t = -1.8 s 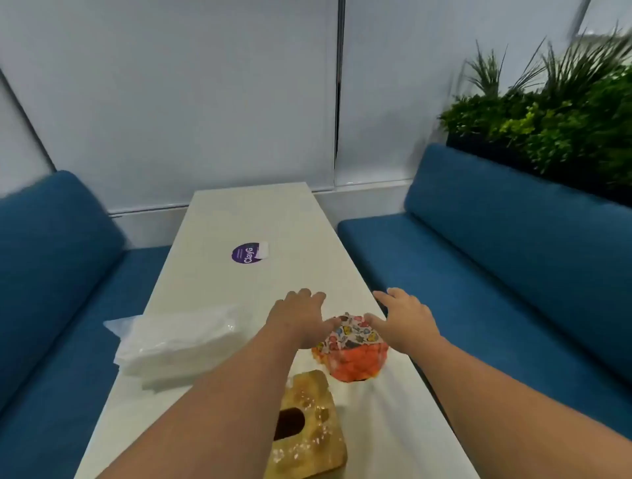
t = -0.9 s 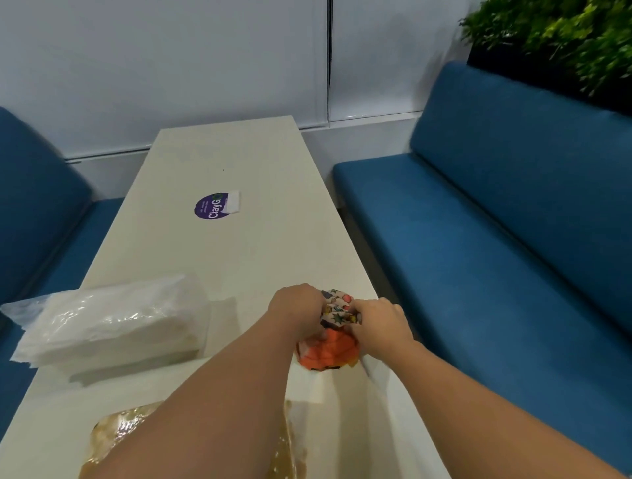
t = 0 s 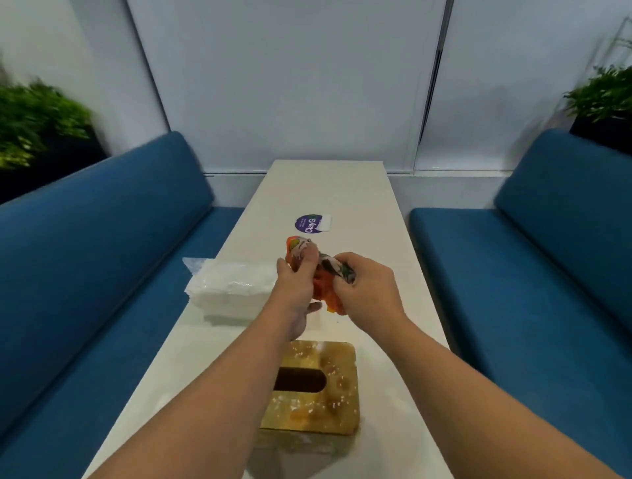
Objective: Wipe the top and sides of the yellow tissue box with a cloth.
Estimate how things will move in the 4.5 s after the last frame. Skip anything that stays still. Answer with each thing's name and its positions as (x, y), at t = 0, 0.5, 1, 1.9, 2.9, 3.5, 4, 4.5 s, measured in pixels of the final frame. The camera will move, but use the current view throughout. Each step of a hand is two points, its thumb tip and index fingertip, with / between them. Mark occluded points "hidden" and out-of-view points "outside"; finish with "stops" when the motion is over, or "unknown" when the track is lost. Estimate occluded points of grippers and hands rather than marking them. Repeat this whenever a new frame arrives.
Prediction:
orange patterned cloth: (321, 275) (205, 349) (200, 325) (218, 341) (230, 345) (239, 359) (229, 361) (236, 357)
left hand: (314, 245)/(299, 253) (195, 287)/(223, 294) (203, 323)/(207, 290) (233, 338)/(234, 330) (239, 343)/(238, 338) (246, 358)/(249, 348) (234, 360)/(239, 352) (239, 354)/(244, 346)
right hand: (333, 271)/(328, 262) (213, 326)/(207, 310) (210, 316)/(209, 317) (254, 446)/(271, 346) stops

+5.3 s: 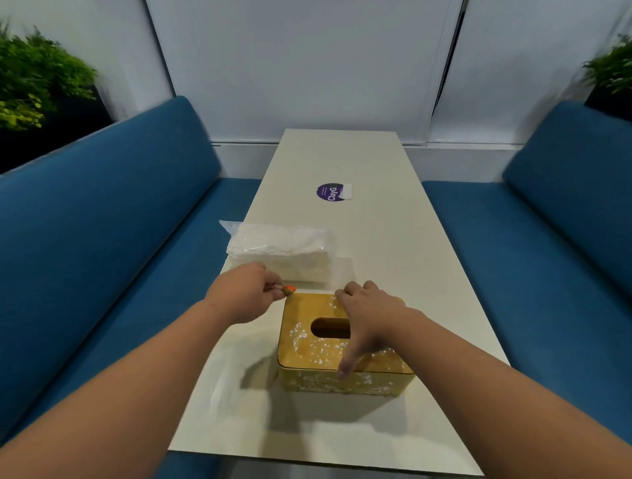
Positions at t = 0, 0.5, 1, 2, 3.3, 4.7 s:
orange patterned cloth: (284, 289) (308, 313) (297, 320) (312, 332) (310, 324) (303, 352)
left hand: (288, 287)/(284, 286) (308, 312)/(309, 306) (299, 316)/(300, 312) (313, 325)/(316, 322) (308, 317)/(312, 313) (299, 348)/(303, 341)

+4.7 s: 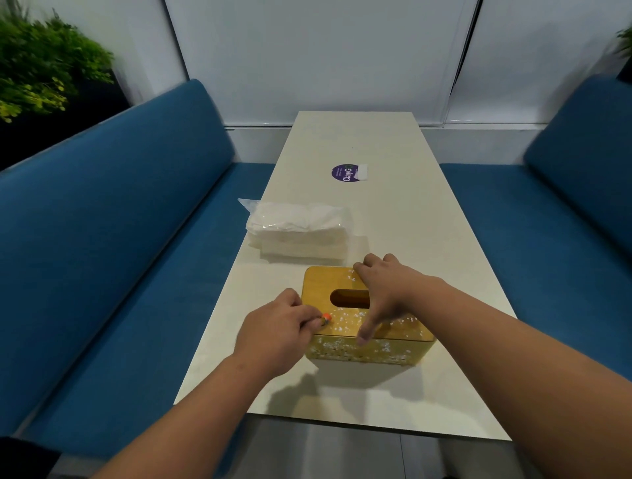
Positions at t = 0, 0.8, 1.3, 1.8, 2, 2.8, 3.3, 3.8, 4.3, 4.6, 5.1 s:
orange patterned cloth: (324, 318) (343, 307) (342, 320) (331, 318) (346, 325) (330, 311) (347, 319) (339, 304) (317, 305) (342, 272) (358, 266)
left hand: (320, 314)/(323, 309) (343, 300)/(343, 299) (341, 315)/(342, 310) (329, 313)/(333, 309) (346, 319)/(347, 314) (330, 307)/(329, 307) (350, 313)/(347, 312) (340, 299)/(336, 305) (316, 298)/(316, 304) (340, 265)/(341, 269) (358, 263)/(357, 256)
right hand: (355, 346)/(352, 272) (355, 347)/(351, 271) (356, 349)/(353, 275) (356, 346)/(353, 272) (354, 345)/(351, 272) (355, 346)/(352, 270) (355, 347)/(352, 272) (355, 347)/(351, 270) (369, 348)/(363, 275) (369, 347)/(365, 273) (370, 343)/(364, 262)

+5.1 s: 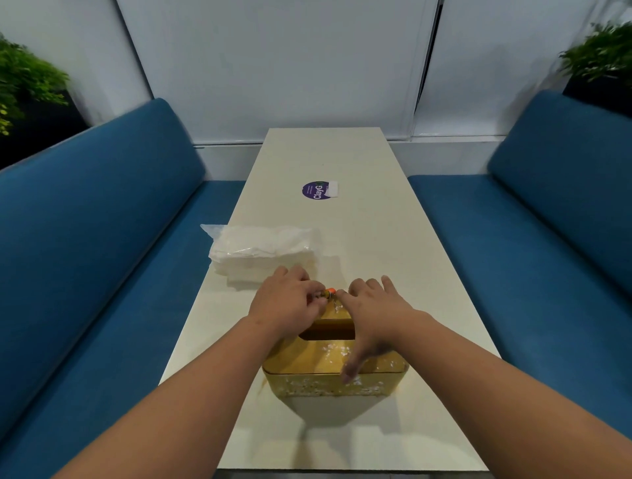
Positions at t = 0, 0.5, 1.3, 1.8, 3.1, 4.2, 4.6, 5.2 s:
orange patterned cloth: (328, 293) (331, 296) (330, 313) (303, 305) (330, 300) (335, 306) (336, 296) (306, 295)
left hand: (327, 291)/(327, 281) (335, 288)/(333, 288) (334, 306)/(335, 305) (308, 296)/(302, 299) (335, 293)/(332, 294) (341, 299)/(339, 299) (340, 287)/(336, 291) (309, 287)/(308, 290)
right hand: (341, 378)/(334, 288) (341, 381)/(335, 296) (343, 380)/(337, 295) (342, 382)/(336, 297) (357, 379)/(347, 296) (360, 379)/(350, 298) stops

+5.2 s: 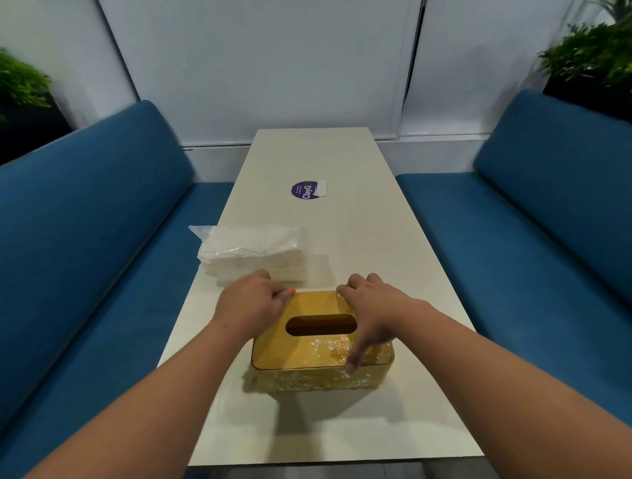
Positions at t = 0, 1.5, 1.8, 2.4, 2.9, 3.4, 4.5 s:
orange patterned cloth: (290, 291) (332, 337) (333, 339) (322, 347) (328, 344) (326, 346) (259, 363)
left hand: (293, 284)/(292, 287) (333, 335)/(329, 337) (334, 341)/(333, 341) (322, 342)/(325, 338) (330, 340)/(330, 339) (328, 342)/(327, 340) (353, 344)/(356, 343)
right hand: (346, 372)/(335, 292) (342, 371)/(331, 289) (342, 370)/(332, 288) (342, 371)/(335, 293) (349, 374)/(339, 331) (346, 372)/(338, 328) (346, 370)/(332, 330)

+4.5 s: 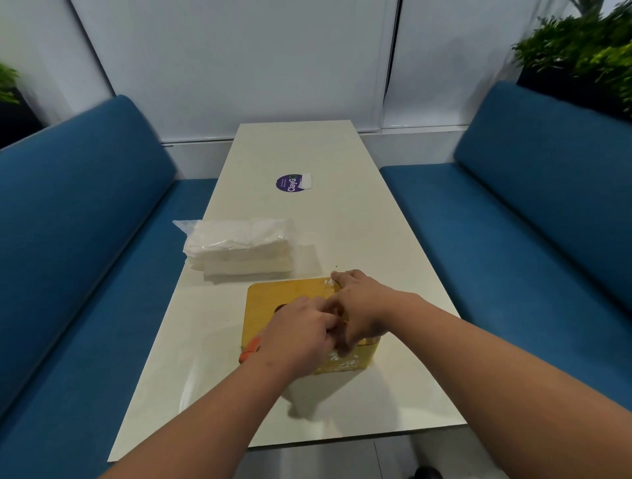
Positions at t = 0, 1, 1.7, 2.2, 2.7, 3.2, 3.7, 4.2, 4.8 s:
orange patterned cloth: (253, 348) (329, 266) (366, 247) (387, 277) (360, 268) (334, 276) (328, 287) stops
left hand: (343, 325)/(346, 324) (301, 223)/(312, 226) (343, 214)/(339, 221) (307, 361)/(299, 271) (310, 356)/(306, 266) (308, 355)/(304, 264) (309, 357)/(302, 264) (307, 356)/(308, 272) (307, 358)/(305, 271)
right hand: (337, 351)/(323, 315) (296, 248)/(296, 206) (343, 242)/(345, 199) (373, 253)/(368, 243) (333, 257)/(332, 244) (325, 275)/(323, 257) (320, 280)/(315, 262) (322, 278)/(315, 271) (325, 277)/(318, 270)

